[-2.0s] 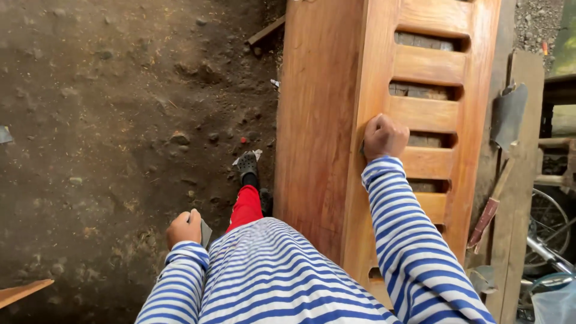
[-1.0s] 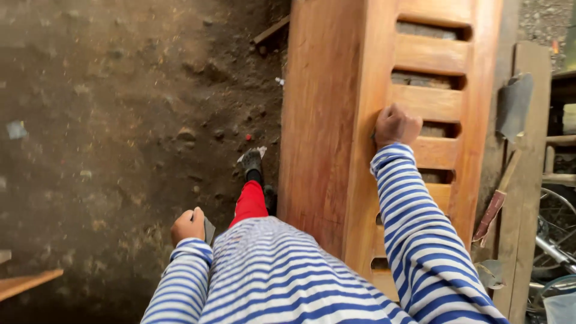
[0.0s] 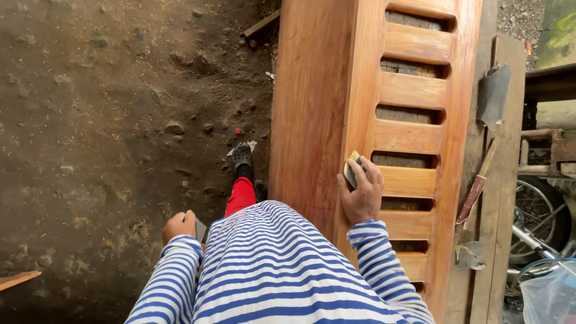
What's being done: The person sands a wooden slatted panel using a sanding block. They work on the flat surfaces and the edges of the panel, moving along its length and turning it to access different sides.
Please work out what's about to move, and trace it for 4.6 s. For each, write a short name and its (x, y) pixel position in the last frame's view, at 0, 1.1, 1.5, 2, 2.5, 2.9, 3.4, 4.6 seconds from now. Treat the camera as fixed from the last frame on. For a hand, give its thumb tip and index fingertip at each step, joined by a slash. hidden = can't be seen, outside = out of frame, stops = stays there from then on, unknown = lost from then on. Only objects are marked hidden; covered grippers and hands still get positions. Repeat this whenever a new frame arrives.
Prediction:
worn grey sandpaper pad with yellow edge: (354, 170) (359, 158) (363, 139) (352, 188) (366, 123) (353, 186) (363, 141) (364, 125)
flat grey rectangular sandpaper pad: (199, 229) (194, 240) (196, 234) (195, 233) (196, 232) (198, 224) (196, 232) (199, 221)
left hand: (191, 215)/(191, 229) (185, 226)/(188, 240) (188, 220)/(189, 234) (187, 221)/(188, 234) (187, 218)/(187, 231) (191, 210)/(190, 224) (187, 218)/(187, 232) (192, 206)/(192, 220)
right hand: (339, 175)/(350, 161) (356, 157)/(356, 150) (361, 138)/(360, 135) (348, 187)/(349, 181) (360, 126)/(363, 128) (348, 184)/(350, 181) (357, 141)/(360, 146) (359, 124)/(360, 118)

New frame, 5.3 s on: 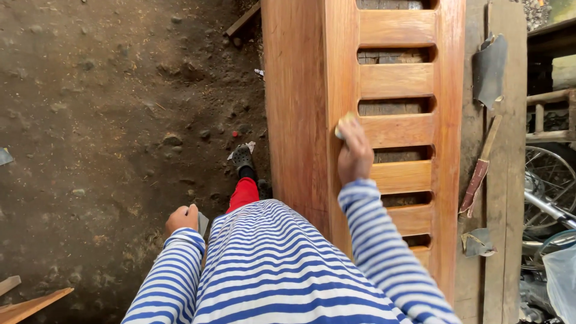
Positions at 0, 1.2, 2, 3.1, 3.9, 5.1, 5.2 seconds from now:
worn grey sandpaper pad with yellow edge: (347, 128) (344, 122) (351, 82) (348, 126) (383, 249) (401, 246) (403, 246)
flat grey rectangular sandpaper pad: (202, 222) (198, 231) (202, 228) (200, 222) (308, 176) (348, 178) (348, 182)
left hand: (194, 210)/(195, 221) (190, 218)/(192, 229) (192, 211)/(193, 224) (192, 210)/(193, 218) (318, 149)/(309, 154) (354, 170)/(354, 166) (353, 169)/(353, 169)
right hand: (348, 135)/(338, 125) (341, 133)/(330, 118) (342, 90)/(337, 79) (343, 136)/(333, 123) (395, 248)/(392, 246) (413, 247)/(413, 245) (416, 248)/(416, 245)

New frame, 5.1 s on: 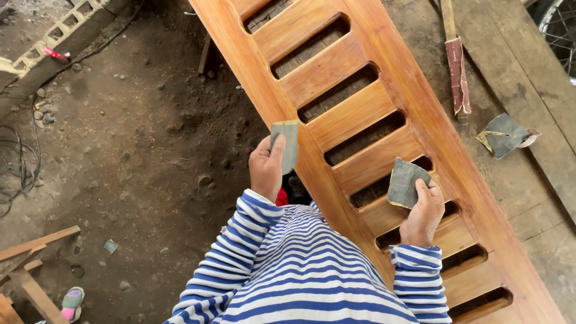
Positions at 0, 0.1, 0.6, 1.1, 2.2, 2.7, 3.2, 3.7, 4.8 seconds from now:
worn grey sandpaper pad with yellow edge: (408, 184) (408, 184) (443, 175) (445, 179) (438, 165) (433, 166) (447, 168) (358, 170) (373, 170)
flat grey rectangular sandpaper pad: (284, 147) (289, 150) (293, 154) (296, 152) (298, 151) (296, 148) (295, 146) (295, 147) (284, 122)
left hand: (283, 137)/(287, 132) (283, 137)/(289, 136) (288, 147)/(282, 135) (308, 160)/(292, 141) (308, 163)/(303, 145) (296, 168)/(303, 146) (295, 168)/(307, 146) (305, 160)/(306, 148) (306, 134)/(307, 123)
right hand: (421, 179)/(423, 177) (422, 179)/(423, 176) (458, 174)/(459, 170) (460, 177)/(462, 175) (459, 171)/(454, 167) (455, 171)/(451, 167) (438, 161)/(446, 165) (352, 183)/(349, 168) (363, 182)/(364, 168)

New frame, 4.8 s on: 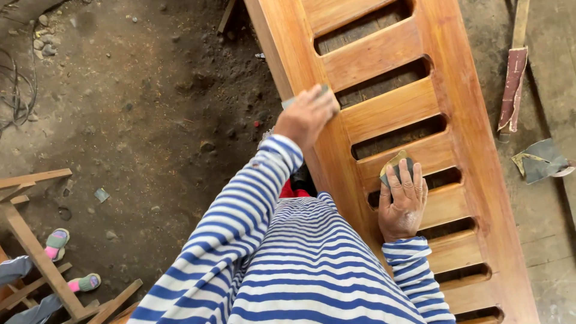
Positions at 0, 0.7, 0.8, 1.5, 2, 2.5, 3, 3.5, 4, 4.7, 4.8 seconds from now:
worn grey sandpaper pad with yellow edge: (398, 171) (442, 149) (435, 154) (394, 174) (458, 154) (380, 181) (380, 180) (432, 157) (383, 169) (413, 161) (411, 162)
flat grey rectangular sandpaper pad: (313, 102) (308, 93) (311, 107) (299, 100) (313, 110) (329, 159) (328, 158) (302, 50) (302, 118) (321, 129) (315, 111)
left hand: (334, 119)/(338, 108) (329, 109)/(332, 98) (334, 123)/(337, 112) (322, 114)/(325, 100) (327, 125)/(338, 113) (340, 164)/(351, 155) (343, 166)/(349, 155) (320, 69)/(326, 55) (304, 134)/(320, 129) (316, 143)/(334, 143) (305, 122)/(320, 129)
right hand: (384, 181)/(388, 166) (422, 153)/(442, 134) (412, 159)/(430, 140) (391, 191)/(384, 169) (447, 156)/(450, 147) (376, 190)/(379, 175) (374, 188)/(375, 171) (418, 163)/(429, 147) (371, 170)/(391, 156) (395, 159)/(423, 155) (395, 159)/(422, 154)

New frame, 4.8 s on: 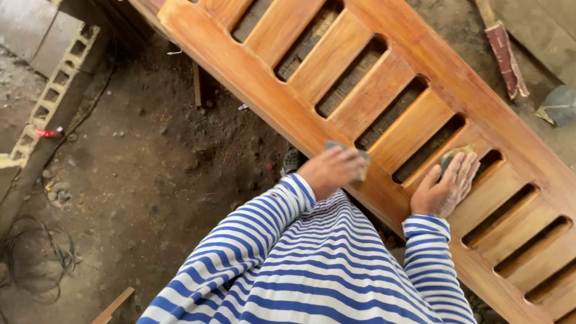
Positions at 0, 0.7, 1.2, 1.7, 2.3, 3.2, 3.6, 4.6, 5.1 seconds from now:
worn grey sandpaper pad with yellow edge: (455, 163) (456, 161) (456, 160) (455, 161) (453, 160) (433, 180) (433, 182) (351, 154) (335, 136)
flat grey rectangular sandpaper pad: (347, 161) (372, 183) (286, 123) (362, 172) (365, 178) (266, 100) (358, 182) (220, 53) (278, 113)
left hand: (344, 175)/(360, 174) (369, 202)/(385, 194) (304, 143)/(312, 133) (357, 186)/(373, 185) (368, 196)/(381, 188) (282, 118)/(287, 105) (357, 195)/(377, 186) (242, 62)/(241, 53) (289, 123)/(296, 106)
right hand: (439, 166)/(462, 152) (441, 166)/(463, 152) (438, 165)/(463, 151) (437, 167)/(463, 152) (435, 168)/(456, 150) (415, 181)/(431, 165) (418, 181)/(435, 166) (330, 168)/(327, 152) (314, 152)/(312, 137)

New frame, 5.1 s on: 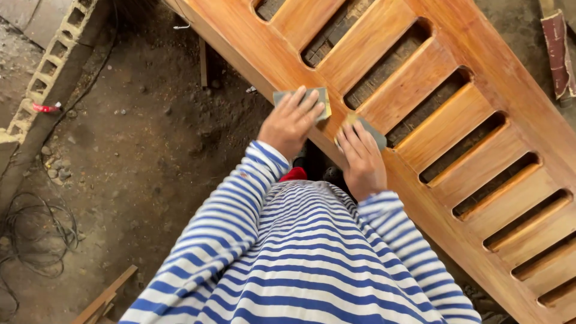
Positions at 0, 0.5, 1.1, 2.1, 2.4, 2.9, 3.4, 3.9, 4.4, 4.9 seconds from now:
worn grey sandpaper pad with yellow edge: (364, 134) (383, 176) (362, 139) (366, 148) (349, 121) (302, 62) (392, 168) (425, 219) (366, 147) (383, 175)
flat grey rectangular sandpaper pad: (302, 104) (299, 107) (252, 43) (318, 118) (275, 56) outside (344, 148) (384, 189) (296, 93) (341, 148)
left hand: (313, 117)/(323, 99) (311, 118)/(315, 97) (272, 62)/(271, 42) (328, 132)/(334, 113) (284, 73)/(291, 54) (231, 1)/outside (349, 165)/(359, 149) (392, 204)/(400, 194) (309, 110)/(315, 98) (350, 164)/(357, 151)
right hand: (339, 150)/(339, 134) (361, 188)/(359, 173) (342, 156)/(338, 140) (343, 165)/(340, 149) (330, 143)/(322, 128) (286, 83)/(279, 70) (371, 184)/(369, 171) (415, 228)/(416, 214) (359, 158)/(346, 144) (366, 185)/(362, 171)

